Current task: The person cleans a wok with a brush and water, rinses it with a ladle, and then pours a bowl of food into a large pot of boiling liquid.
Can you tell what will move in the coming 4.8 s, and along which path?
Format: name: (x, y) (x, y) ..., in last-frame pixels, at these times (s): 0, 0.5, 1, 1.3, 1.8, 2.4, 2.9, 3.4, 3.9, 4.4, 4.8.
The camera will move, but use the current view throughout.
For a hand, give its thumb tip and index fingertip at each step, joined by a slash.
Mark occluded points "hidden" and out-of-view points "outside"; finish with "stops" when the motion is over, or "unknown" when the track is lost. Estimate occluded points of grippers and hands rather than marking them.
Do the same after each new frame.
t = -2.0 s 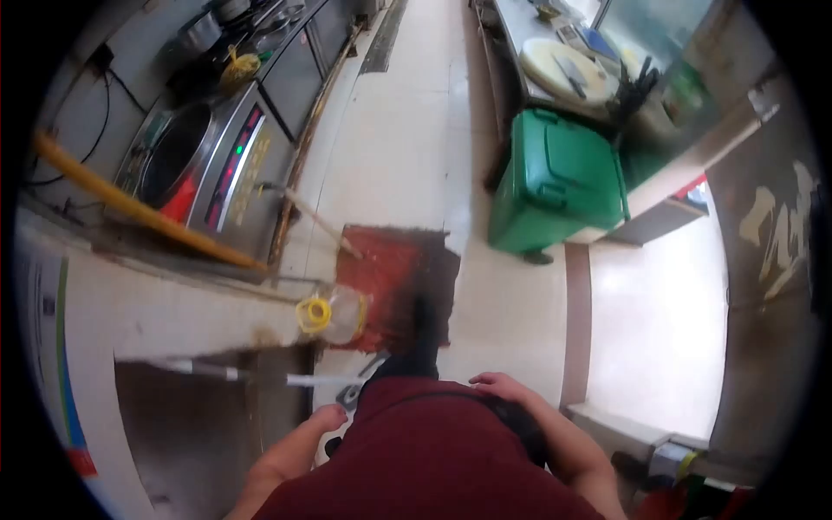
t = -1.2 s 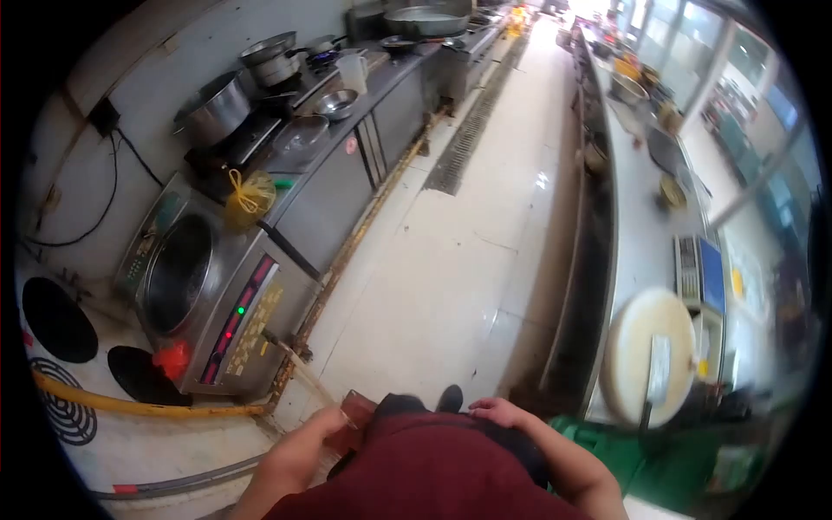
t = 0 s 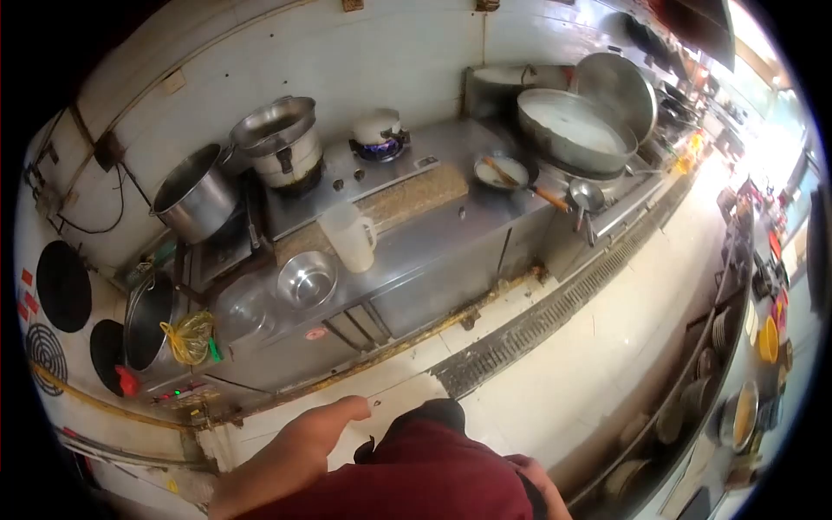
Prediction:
large steel water ladle: (585, 198) (585, 198) (585, 198) (585, 198) (585, 198) (584, 197) (631, 162) (634, 151) (626, 148) (617, 143) (618, 141)
small black wok with wooden handle: (503, 173) (503, 173) (503, 173) (503, 173) (503, 173) (503, 173) (503, 173) (503, 173) (498, 164) (501, 155) (511, 160)
small steel serving spoon: hidden (491, 176) (491, 176) (491, 176) (491, 176) (491, 176) (491, 176) (491, 176) (490, 169) (492, 160) (502, 161)
left hand: (369, 417)/(362, 415) (513, 311)/(505, 313) (548, 313)/(539, 315) (552, 323)/(544, 324) (581, 229)/(570, 223) (592, 225)/(587, 231) (654, 187)/(647, 187) (577, 194)/(566, 191) (546, 203)/(540, 207) (545, 189)/(539, 192) (557, 196)/(551, 203)
right hand: (507, 464)/(505, 461) (599, 361)/(594, 364) (649, 311)/(644, 316) (656, 297)/(651, 303) (662, 270)/(658, 277) (653, 230)/(650, 236) (650, 183)/(644, 192) (659, 171)/(656, 175) (646, 163)/(642, 167) (639, 157)/(636, 162) (640, 157)/(637, 162)

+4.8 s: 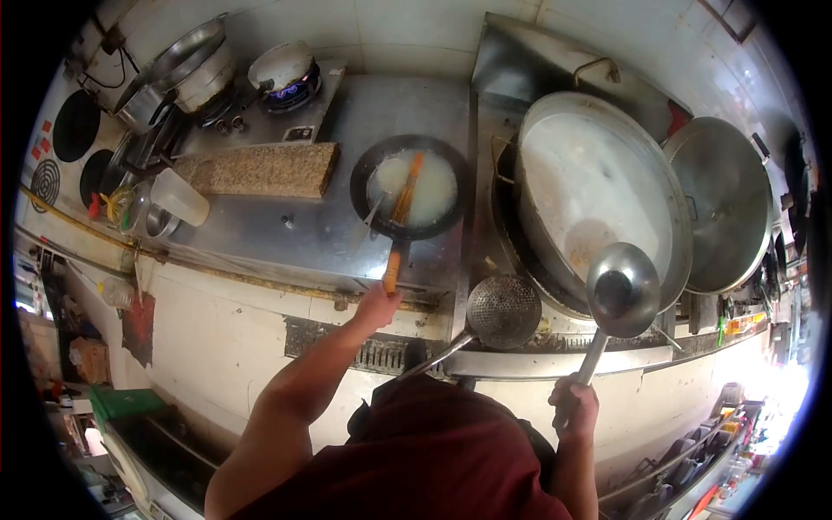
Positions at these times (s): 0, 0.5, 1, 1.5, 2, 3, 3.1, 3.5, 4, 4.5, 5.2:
large steel water ladle: (621, 294) (617, 287) (636, 316) (662, 434) (669, 511) (746, 411) (752, 394) (762, 343) (764, 297) (760, 279) (758, 278)
small black wok with wooden handle: (411, 188) (411, 206) (422, 233) (553, 380) (653, 447) (743, 338) (745, 324) (744, 285) (742, 272) (738, 267) (740, 256)
orange-handled basting brush: (408, 188) (409, 206) (427, 232) (573, 399) (668, 459) (754, 344) (755, 329) (755, 290) (756, 277) stops
small steel serving spoon: (387, 183) (386, 207) (395, 227) (530, 359) (648, 430) (737, 330) (739, 316) (738, 281) (735, 271) stops
left hand: (401, 296)/(390, 295) (414, 305)/(408, 308) (391, 343)/(383, 341) (468, 473)/(464, 467) (610, 493)/(611, 488) (737, 364)/(737, 362) (740, 351)/(740, 349) (742, 314)/(742, 312) (744, 302)/(742, 302) (741, 301)/(739, 300) (743, 292)/(742, 289)
right hand: (579, 386)/(569, 383) (579, 381)/(569, 377) (588, 408)/(581, 397) (609, 500)/(608, 490) outside (736, 423)/(734, 422) (743, 407)/(742, 405) (758, 357)/(756, 355) (765, 317)/(764, 316) (765, 301)/(763, 301) (763, 300)/(762, 299)

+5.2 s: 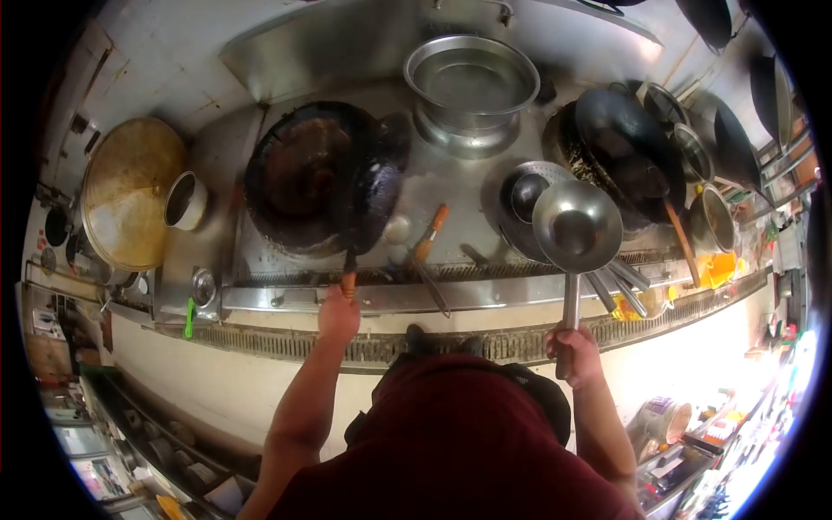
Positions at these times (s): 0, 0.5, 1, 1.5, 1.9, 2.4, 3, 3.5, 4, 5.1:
large steel water ladle: (577, 231) (548, 198) (498, 69) (461, 72) (471, 80) (478, 185) (478, 169) (476, 167) (405, 166) (382, 191)
small black wok with wooden handle: (372, 186) (432, 197) (441, 215) (433, 230) (436, 208) (435, 205) (436, 205) (425, 212) (436, 207) (436, 207)
left hand: (352, 301)/(339, 293) (407, 281)/(401, 281) (409, 297)/(403, 296) (410, 321)/(399, 319) (410, 292)/(400, 294) (406, 289)/(402, 291) (403, 293)/(399, 297) (417, 288)/(406, 275) (417, 251)/(418, 246) (398, 271)/(398, 266)
right hand: (564, 336)/(557, 332) (541, 313)/(535, 309) (524, 144)/(530, 145) (495, 113)/(494, 118) (534, 135)/(521, 140) (524, 246)/(521, 248) (520, 264)/(530, 251) (492, 271)/(495, 258) (591, 273)/(606, 251) (603, 298)/(608, 301)

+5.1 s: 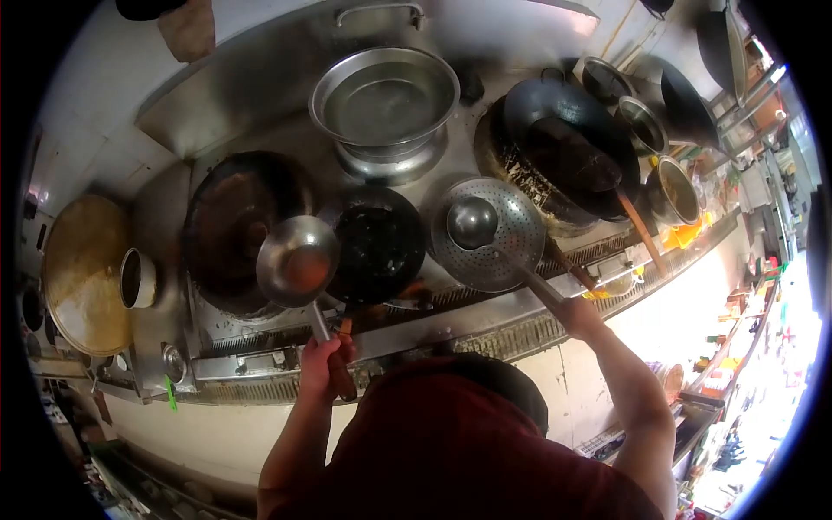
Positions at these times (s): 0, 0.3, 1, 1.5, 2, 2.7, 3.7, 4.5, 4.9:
large steel water ladle: (299, 264) (281, 279) (287, 274) (309, 260) (339, 253) (339, 262) (317, 265) (364, 265) (445, 227)
long-handled steel ladle: (474, 225) (456, 193) (454, 205) (687, 163) (659, 215) (683, 207) stops
large perforated steel skimmer: (489, 237) (489, 237) (489, 237) (489, 237) (489, 237) (489, 235) (649, 166) (681, 191) (680, 184)
left hand: (333, 343)/(333, 336) (318, 351)/(320, 348) (321, 348)/(323, 345) (333, 337)/(336, 333) (361, 330)/(365, 325) (361, 338)/(366, 335) (336, 343)/(341, 338) (414, 332)/(412, 329) (480, 311)/(474, 308)
right hand: (559, 314)/(565, 314) (533, 303)/(538, 305) (534, 316)/(540, 317) (674, 313)/(681, 313) (658, 314)/(660, 317) (559, 321)/(550, 320) (646, 360)/(622, 327) (689, 244)/(691, 233) (594, 279)/(590, 265)

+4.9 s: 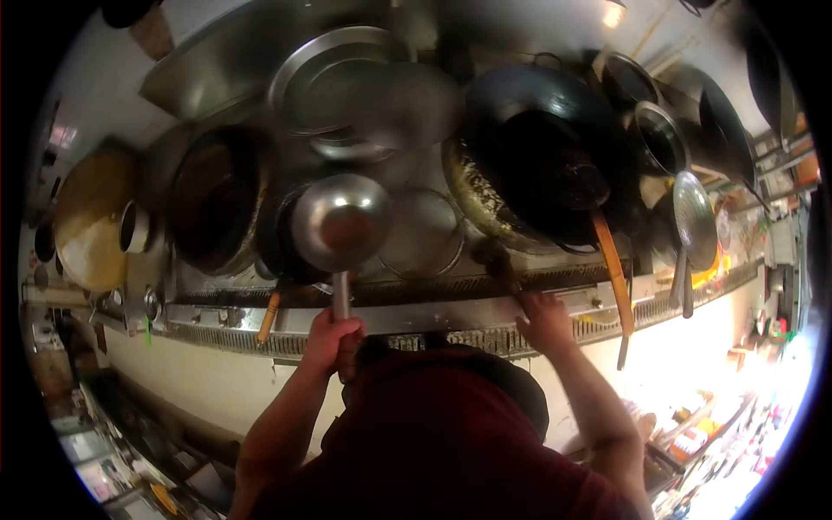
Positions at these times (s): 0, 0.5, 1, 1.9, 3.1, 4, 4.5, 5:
large steel water ladle: (341, 227) (235, 263) (159, 299) (174, 279) stops
small black wok with wooden handle: (283, 237) (283, 237) (283, 237) (286, 230) (299, 216) stops
dark wok scrubbing brush: (502, 269) (488, 273) (456, 305) (305, 252) (294, 208) (318, 207) (310, 204) (301, 197)
left hand: (354, 322)/(354, 316) (284, 345)/(285, 341) (179, 327)/(182, 330) (260, 321)/(255, 309) (279, 310)/(276, 303) stops
right hand: (526, 316)/(527, 297) (512, 303)/(507, 280) (476, 337)/(477, 314) (320, 264)/(323, 253) (301, 221)/(307, 216) (326, 216)/(331, 209) (323, 217)/(327, 212) (302, 211)/(311, 199)

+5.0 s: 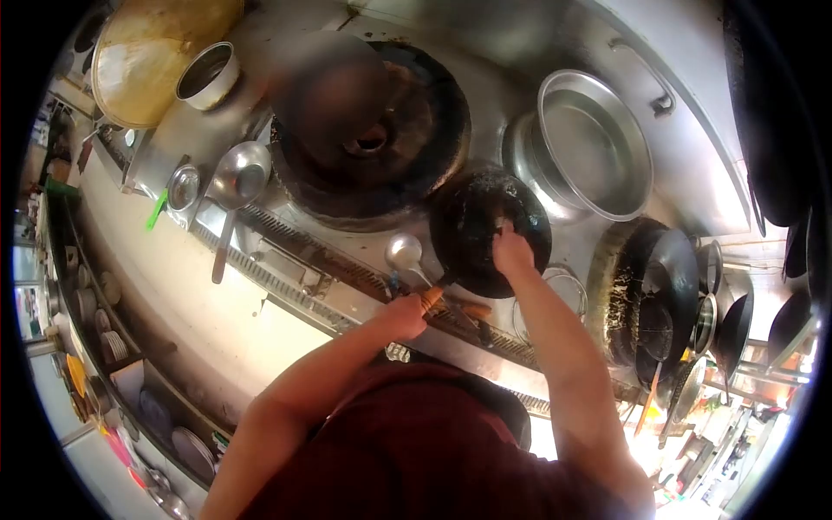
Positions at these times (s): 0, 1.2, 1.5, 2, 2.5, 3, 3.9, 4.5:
small black wok with wooden handle: (490, 233) (496, 249) (494, 247) (497, 251) (499, 261) stops
dark wok scrubbing brush: (499, 220) (496, 230) (466, 287) (501, 238) (543, 293) (552, 266) (565, 281) (570, 299)
left hand: (423, 320)/(413, 306) (429, 342)/(420, 327) (420, 334)/(413, 322) (418, 326)/(414, 317) (414, 325)/(409, 312) (419, 325)/(415, 317) (418, 328)/(413, 320) (418, 335)/(412, 326)
right hand: (498, 238)/(507, 229) (483, 235)/(481, 238) (476, 299)/(475, 302) (505, 255)/(512, 251) (561, 305)/(559, 299) (560, 284)/(561, 282) (589, 299)/(589, 294) (578, 334)/(580, 320)

